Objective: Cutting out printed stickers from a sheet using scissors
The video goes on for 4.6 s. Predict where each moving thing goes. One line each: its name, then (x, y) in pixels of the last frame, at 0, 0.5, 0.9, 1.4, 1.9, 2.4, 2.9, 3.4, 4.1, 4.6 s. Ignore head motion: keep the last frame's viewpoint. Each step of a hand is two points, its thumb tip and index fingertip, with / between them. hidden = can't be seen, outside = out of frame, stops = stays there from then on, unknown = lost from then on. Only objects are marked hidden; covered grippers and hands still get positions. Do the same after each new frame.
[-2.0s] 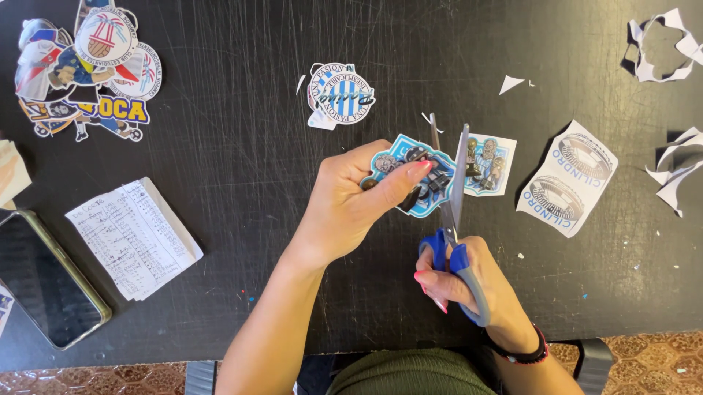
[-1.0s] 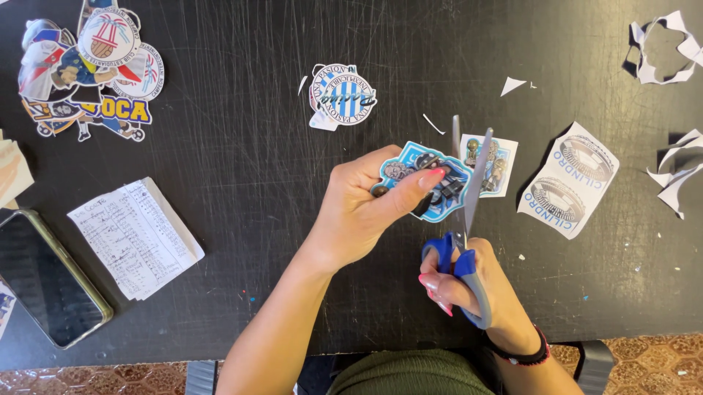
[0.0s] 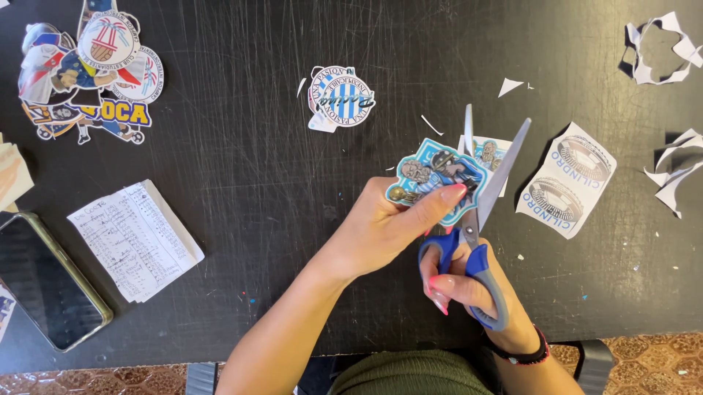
trimmed blue shield sticker: (442, 181) (448, 189) (453, 189) (459, 192) (457, 192) (450, 184) (449, 181) (445, 174) (435, 159) (430, 159)
left hand: (454, 196)/(446, 221) (466, 202)/(459, 237) (470, 203)/(456, 246) (471, 204)/(462, 244) (471, 207)/(448, 251) (466, 203)/(439, 243) (460, 202)/(449, 230) (453, 194)/(430, 227) (436, 183)/(424, 209) (434, 182)/(403, 219)
right hand: (433, 283)/(432, 295) (429, 269)/(438, 285) (431, 264)/(440, 280) (429, 256)/(438, 282) (428, 252)/(436, 279) (427, 251)/(437, 279) (427, 251)/(435, 271) (424, 252)/(432, 269) (421, 256)/(437, 281) (419, 258)/(434, 280)

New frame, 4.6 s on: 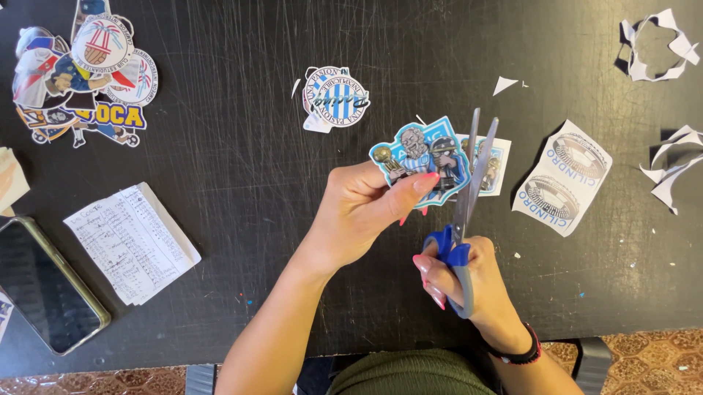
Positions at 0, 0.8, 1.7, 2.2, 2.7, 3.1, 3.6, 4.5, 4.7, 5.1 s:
blue and grey scissors: (458, 227) (457, 227) (533, 201) (561, 228) (522, 222) (531, 220) (600, 235) (540, 142) (505, 153) (478, 185)
trimmed blue shield sticker: (424, 160) (424, 154) (442, 157) (472, 181) (407, 138) (118, 96) (101, 96) stops
blue shield sticker on white square paper: (483, 165) (483, 165) (483, 165) (483, 165) (483, 165) (483, 165) (477, 175) (396, 148) (414, 161) (326, 138)
left hand: (428, 183)/(399, 219) (421, 173)/(421, 196) (439, 181)/(406, 223) (464, 220)/(465, 220) (367, 171)/(378, 154) (133, 102)/(95, 102) (469, 189)/(497, 125) (388, 163)/(397, 174) (411, 185)/(410, 188) (325, 158)/(347, 144)
right hand: (416, 258)/(431, 280) (416, 258)/(433, 280) (463, 225)/(461, 226) (467, 225)/(480, 237) (448, 229)/(451, 250) (458, 233)/(464, 244) (519, 255)/(490, 258) (446, 162)/(448, 165) (427, 176)/(436, 194) (440, 241)/(424, 251)

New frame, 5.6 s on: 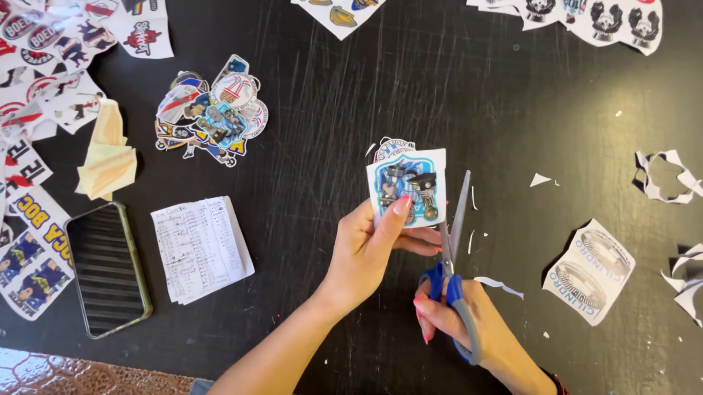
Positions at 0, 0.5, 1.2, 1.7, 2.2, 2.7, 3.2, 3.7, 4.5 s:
blue and grey scissors: (448, 267) (548, 244) (445, 261) (452, 264) (453, 265) (453, 268) (453, 266) (445, 270) (447, 272)
blue shield sticker on white square paper: (408, 190) (449, 220) (417, 192) (423, 200) (426, 202) (427, 204) (427, 205) (422, 197) (424, 203)
left hand: (404, 204)/(428, 214) (440, 235)/(443, 239) (415, 210)/(430, 224) (420, 217)/(437, 225) (422, 221)/(439, 225) (423, 223)/(437, 233) (423, 225)/(440, 229) (409, 209)/(422, 218) (410, 214)/(389, 242)
right hand: (415, 298)/(429, 335) (484, 265)/(466, 244) (414, 295)/(421, 319) (419, 295)/(425, 313) (419, 296)/(427, 316) (415, 292)/(437, 325) (413, 287)/(440, 329) (411, 298)/(439, 332) (413, 305)/(434, 331)

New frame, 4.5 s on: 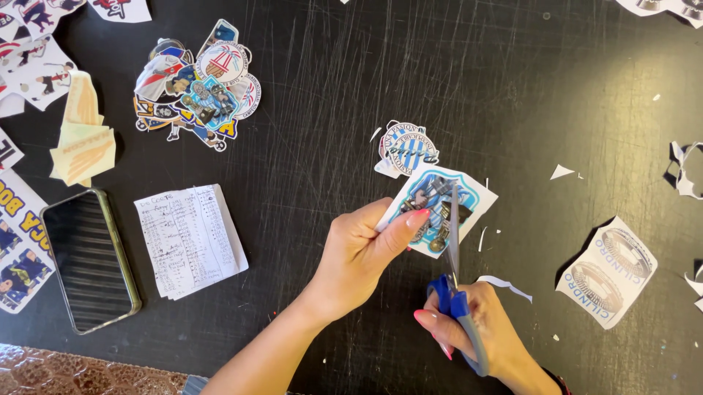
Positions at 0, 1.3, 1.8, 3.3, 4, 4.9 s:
blue and grey scissors: (455, 275) (470, 275) (471, 277) (470, 277) (468, 269) (475, 268)
blue shield sticker on white square paper: (436, 210) (450, 221) (452, 224) (450, 223) (440, 216) (448, 220)
left hand: (418, 219)/(394, 249) (436, 233)/(434, 256) (438, 238)/(437, 262) (436, 239)/(438, 261) (424, 221)/(426, 244) (433, 223)/(431, 255)
right hand: (417, 312)/(437, 337) (428, 318)/(437, 340) (423, 310)/(434, 331) (427, 302)/(437, 322) (425, 303)/(450, 335) (445, 316)/(425, 297)

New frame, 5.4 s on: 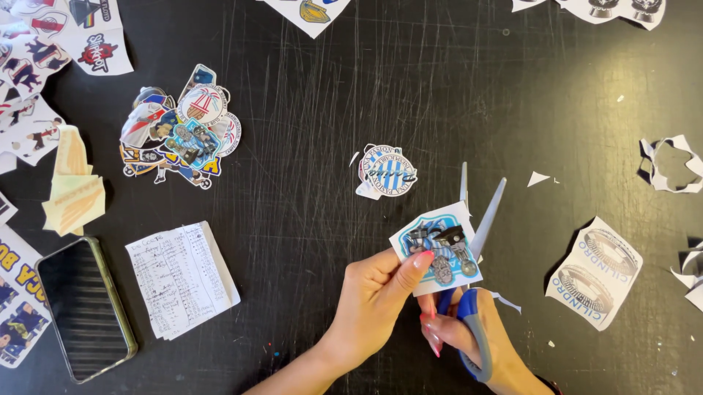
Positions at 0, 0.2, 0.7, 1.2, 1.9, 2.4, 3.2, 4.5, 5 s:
blue shield sticker on white square paper: (437, 249) (439, 250) (431, 250) (424, 244) (433, 245) (426, 251) (426, 251) (433, 259) (432, 252)
left hand: (426, 257)/(428, 298) (428, 259)/(431, 305) (417, 256)/(412, 298) (402, 245)/(397, 283) (416, 254)/(417, 281) (404, 252)/(397, 291) (408, 252)/(399, 294) (416, 265)/(403, 303) (414, 259)/(401, 295)
right hand: (420, 315)/(431, 323) (426, 313)/(438, 322) (421, 319)/(443, 339) (422, 318)/(450, 345) (423, 315)/(440, 339) (423, 317)/(455, 348) (427, 313)/(448, 342) (428, 306)/(432, 330) (428, 305)/(451, 338)

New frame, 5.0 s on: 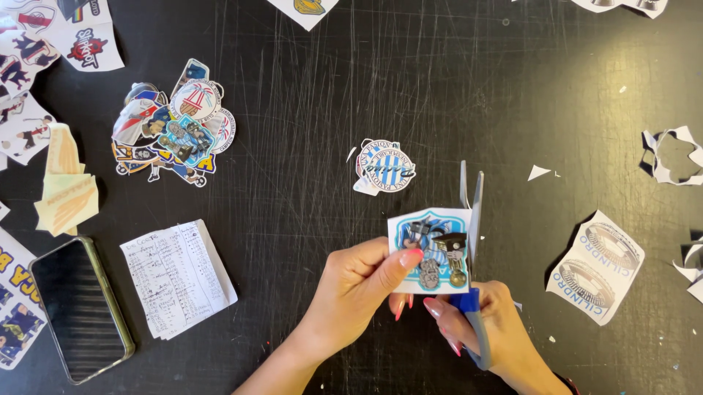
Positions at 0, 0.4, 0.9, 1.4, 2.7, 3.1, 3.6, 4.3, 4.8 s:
blue and grey scissors: (469, 276) (450, 279) (432, 292) (432, 291) (467, 282) (466, 281) (462, 280) (460, 283) (455, 287)
blue shield sticker on white square paper: (431, 250) (404, 239) (368, 241) (369, 240) (429, 274) (427, 269) (420, 261) (410, 256) (398, 250)
left hand: (412, 258)/(400, 294) (378, 232)/(384, 247) (353, 221)/(364, 229) (355, 222)/(363, 228) (427, 266)/(420, 299) (427, 266)/(415, 295) (422, 260)/(408, 289) (412, 256)/(388, 287) (399, 250)/(383, 278)
right hand: (428, 303)/(451, 336) (416, 315)/(449, 353) (414, 335)/(446, 357) (416, 335)/(448, 357) (425, 315)/(418, 328) (424, 313)/(440, 344) (422, 313)/(452, 348) (423, 316)/(437, 339) (419, 321)/(440, 350)

